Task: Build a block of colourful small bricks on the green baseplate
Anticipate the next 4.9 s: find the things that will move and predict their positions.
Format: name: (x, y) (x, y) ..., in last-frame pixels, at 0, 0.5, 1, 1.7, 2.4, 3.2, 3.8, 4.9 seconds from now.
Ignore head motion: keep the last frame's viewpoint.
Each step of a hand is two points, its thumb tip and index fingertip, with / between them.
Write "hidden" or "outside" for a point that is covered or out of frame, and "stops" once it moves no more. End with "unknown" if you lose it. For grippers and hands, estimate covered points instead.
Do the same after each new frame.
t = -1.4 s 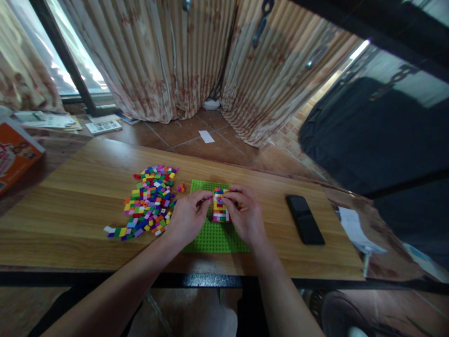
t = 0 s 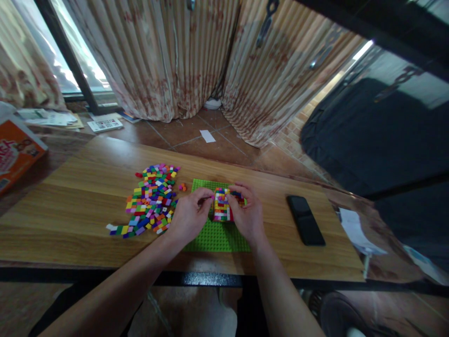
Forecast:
left hand: (212, 198)/(217, 199) (214, 199)/(219, 199) (216, 198)/(220, 198) (217, 197)/(221, 197) (220, 195)/(220, 195) (216, 189)/(217, 193) (222, 195)/(222, 189) (184, 190)/(189, 190)
right hand: (229, 195)/(227, 189) (227, 196)/(224, 191) (226, 196)/(224, 191) (225, 194)/(223, 192) (225, 194)/(223, 192) (229, 193)/(225, 191) (237, 190)/(231, 188) (234, 192)/(228, 190)

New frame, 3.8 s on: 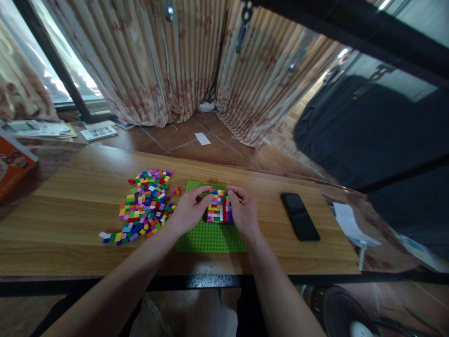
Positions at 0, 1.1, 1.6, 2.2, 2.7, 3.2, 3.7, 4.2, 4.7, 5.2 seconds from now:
small pink brick: (174, 192) hidden hidden hidden (197, 196) (196, 196) (197, 197) (198, 196) (208, 199) (211, 198)
small orange brick: (177, 191) hidden hidden hidden (189, 200) (187, 202) (187, 203) (187, 203) hidden hidden
small white brick: hidden hidden hidden (208, 206) (224, 195) (223, 200) (224, 199) hidden hidden hidden
left hand: (215, 197)/(216, 191) (178, 194)/(183, 194) (189, 192)/(192, 193) (209, 204)/(211, 200) (197, 193)/(202, 189) (196, 194)/(201, 190) (199, 194)/(201, 192) (200, 192)/(202, 190) (211, 197)/(209, 194) (212, 199)/(210, 195)
right hand: (230, 191)/(225, 189) (227, 193)/(222, 192) (231, 191)/(226, 187) (213, 202)/(204, 198) (227, 198)/(223, 195) (226, 203)/(223, 202) (225, 203)/(225, 200) (228, 200)/(228, 194) (213, 203)/(212, 197) (218, 201)/(213, 199)

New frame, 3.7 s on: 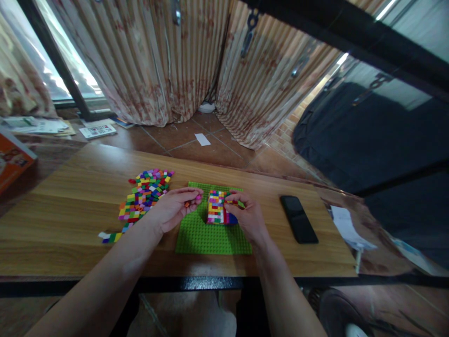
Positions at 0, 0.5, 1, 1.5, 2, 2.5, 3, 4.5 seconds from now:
small pink brick: (198, 198) (199, 197) (210, 201) (213, 199) (233, 208) (231, 206) (231, 204) hidden
left hand: (199, 195)/(202, 193) (201, 193)/(203, 192) (211, 198)/(210, 195) (213, 201)/(211, 196) (208, 199)/(207, 198) (208, 199)/(207, 200) (208, 200)/(207, 199) (197, 181)/(219, 188)
right hand: (225, 205)/(225, 201) (229, 202)/(229, 196) (214, 205)/(212, 199) (218, 202)/(214, 201) (235, 210)/(233, 209) (232, 207)/(231, 208) (230, 208)/(233, 206) (204, 211)/(200, 212)

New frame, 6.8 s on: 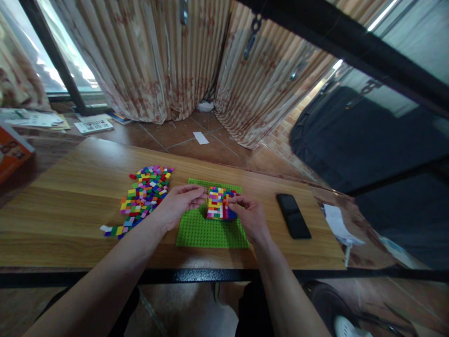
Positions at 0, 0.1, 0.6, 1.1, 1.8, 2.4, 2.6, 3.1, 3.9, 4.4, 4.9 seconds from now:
left hand: (206, 191)/(208, 192) (206, 190)/(207, 192) (183, 180)/(183, 179) (164, 201)/(173, 199) (173, 201)/(176, 207) (180, 202)/(179, 205) (176, 206)/(179, 202) (174, 203)/(178, 206) (215, 200)/(218, 202) (218, 200)/(221, 198) (218, 199)/(220, 197)

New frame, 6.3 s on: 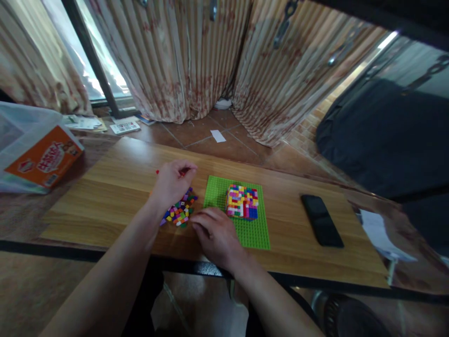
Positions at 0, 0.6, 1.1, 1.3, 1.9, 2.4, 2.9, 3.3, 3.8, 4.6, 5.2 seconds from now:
left hand: (194, 171)/(199, 171) (195, 171)/(199, 173) (198, 173)/(201, 176) (199, 175)/(203, 178) (198, 176)/(202, 179) (198, 178)/(203, 180) (199, 177)/(202, 180) (197, 176)/(201, 179) (195, 174)/(199, 178) (194, 174)/(199, 178) (206, 180)/(209, 180)
right hand: (194, 223)/(187, 225) (179, 226)/(178, 226) (223, 199)/(219, 202) (237, 196)/(235, 198) (240, 195)/(239, 196) (239, 195)/(238, 194) unknown

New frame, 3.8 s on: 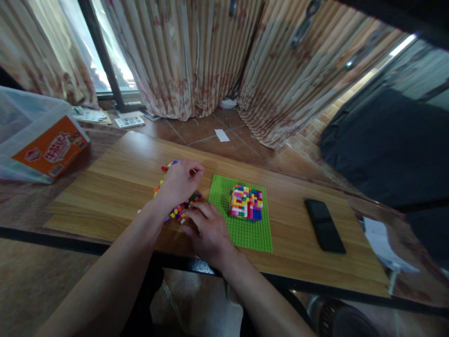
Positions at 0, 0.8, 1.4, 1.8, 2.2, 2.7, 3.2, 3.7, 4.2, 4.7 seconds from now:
small white brick: hidden hidden (209, 196) (235, 185) (236, 187) (234, 190) (250, 187) (242, 196) stops
left hand: (201, 172)/(205, 176) (200, 171)/(204, 176) (212, 178)/(215, 179) (235, 194)/(238, 190) (235, 191)/(237, 193) (230, 193)/(234, 195) (229, 193)/(232, 195) (230, 195)/(234, 196) (229, 196)/(232, 197) (230, 193)/(234, 193)
right hand: (183, 225)/(179, 215) (196, 215)/(188, 209) (214, 200)/(209, 191) (237, 190)/(234, 186) (235, 192)/(233, 183) (236, 192)/(230, 189) (255, 188)/(247, 186) (244, 198)/(238, 198) stops

